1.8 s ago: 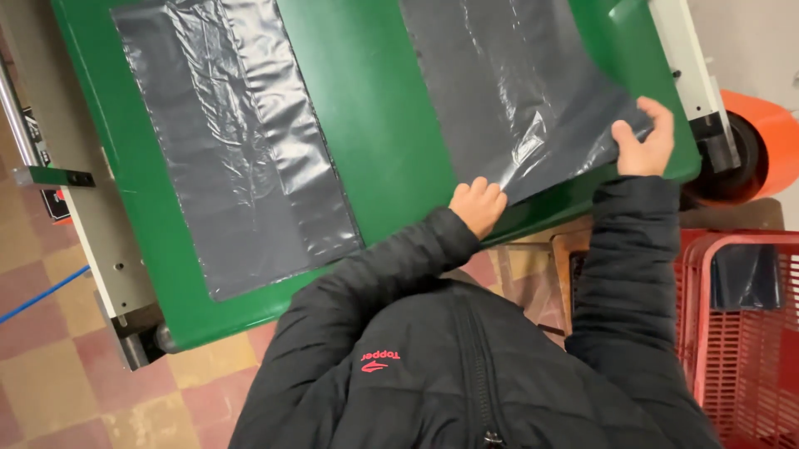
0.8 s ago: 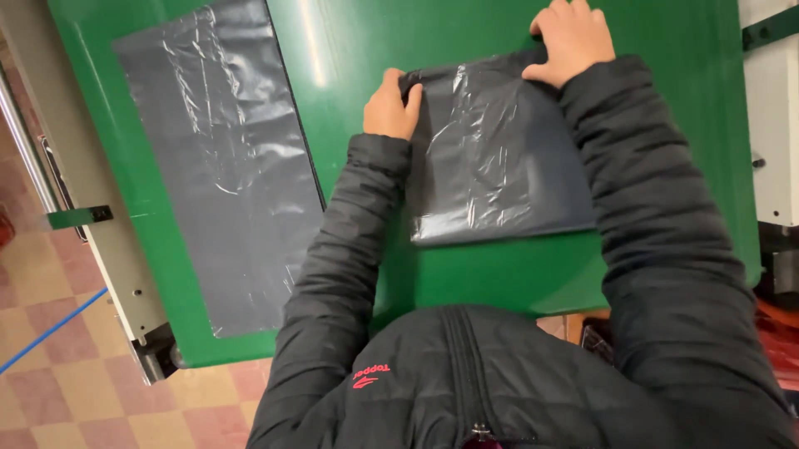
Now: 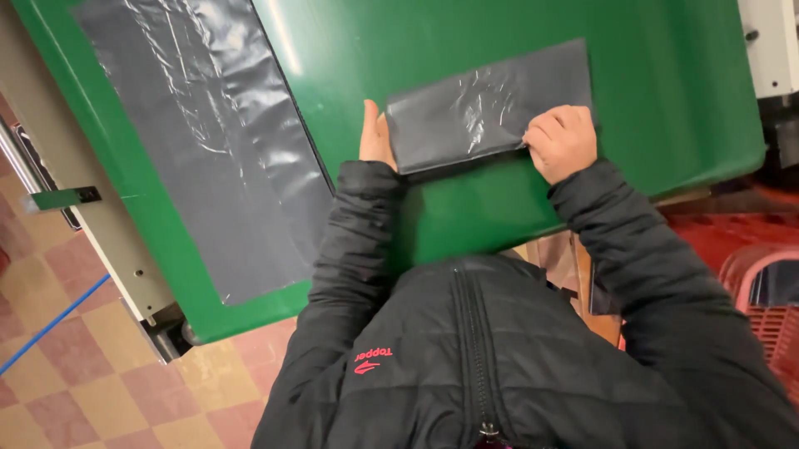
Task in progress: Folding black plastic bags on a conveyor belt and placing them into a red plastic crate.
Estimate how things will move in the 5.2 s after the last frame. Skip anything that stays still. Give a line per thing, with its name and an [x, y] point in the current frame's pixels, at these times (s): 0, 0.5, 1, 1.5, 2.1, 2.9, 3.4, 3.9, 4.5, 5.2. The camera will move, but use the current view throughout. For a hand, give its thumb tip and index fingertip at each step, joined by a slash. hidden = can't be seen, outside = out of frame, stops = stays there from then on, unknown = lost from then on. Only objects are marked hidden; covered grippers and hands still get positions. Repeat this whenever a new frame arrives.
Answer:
black plastic bag: [489, 110] [514, 113] [537, 121] [514, 118] stops
black plastic bag: [210, 135] [210, 135] [210, 135] [210, 135] [225, 214] [301, 173] [281, 165] [274, 177] [302, 182] [371, 160]
left hand: [368, 106]/[409, 101] [458, 178]/[455, 173] [492, 120]/[483, 120] [421, 218]/[392, 192] [314, 293]/[300, 286] [194, 138]/[190, 139] [254, 151]/[239, 138] [189, 192]/[220, 172] [308, 243]/[308, 234] [334, 156]/[317, 150]
right hand: [530, 140]/[528, 139] [505, 169]/[495, 151] [557, 153]/[544, 143] [494, 193]/[497, 173] [330, 275]/[316, 268] [296, 89]/[298, 81] [296, 97]/[294, 84] [313, 183]/[303, 186] [312, 234]/[295, 225] [394, 180]/[392, 170]

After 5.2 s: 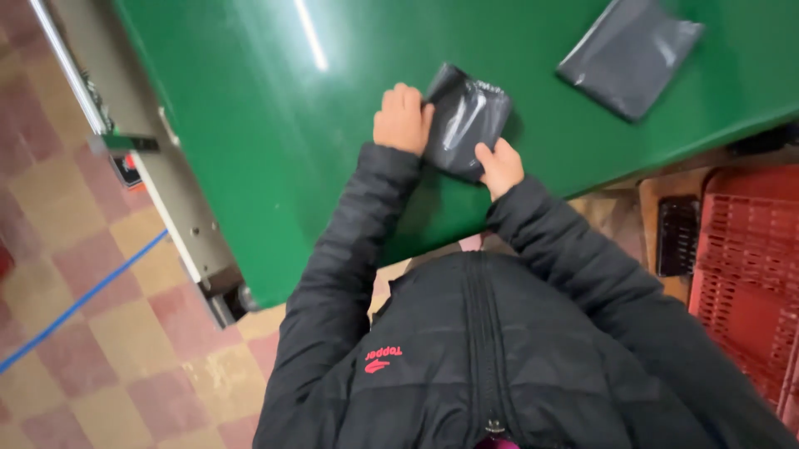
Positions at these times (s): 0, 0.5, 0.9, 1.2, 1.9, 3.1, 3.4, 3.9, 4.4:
black plastic bag: [630, 56] [588, 77] [585, 93] [675, 138] [667, 225] hidden hidden hidden hidden
black plastic bag: [466, 122] [594, 64] [586, 83] [653, 128] [692, 227] hidden hidden hidden hidden
black plastic bag: hidden hidden hidden hidden hidden hidden outside outside [657, 68]
left hand: [436, 111]/[419, 104] [565, 36]/[547, 34] [564, 70]/[549, 44] [662, 129]/[697, 104] [618, 209]/[630, 200] [549, 208]/[525, 222] [554, 207]/[543, 214] [594, 235]/[571, 230] [632, 210]/[640, 163]
right hand: [484, 146]/[478, 137] [620, 59]/[675, 36] [600, 88]/[673, 47] [676, 139]/[711, 99] [691, 251]/[703, 244] outside outside/[777, 206] [745, 106]/outside [717, 96]/[755, 80]

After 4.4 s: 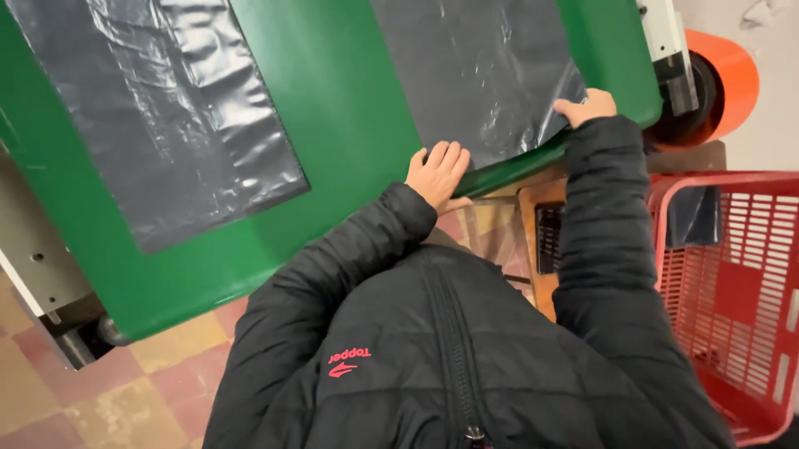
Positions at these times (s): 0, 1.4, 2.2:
black plastic bag: [481, 69] [394, 79] [427, 81]
left hand: [467, 203]/[466, 156] [331, 14]/outside [321, 74]/[340, 61]
right hand: [558, 108]/[588, 97] [425, 5]/outside [470, 109]/[470, 110]

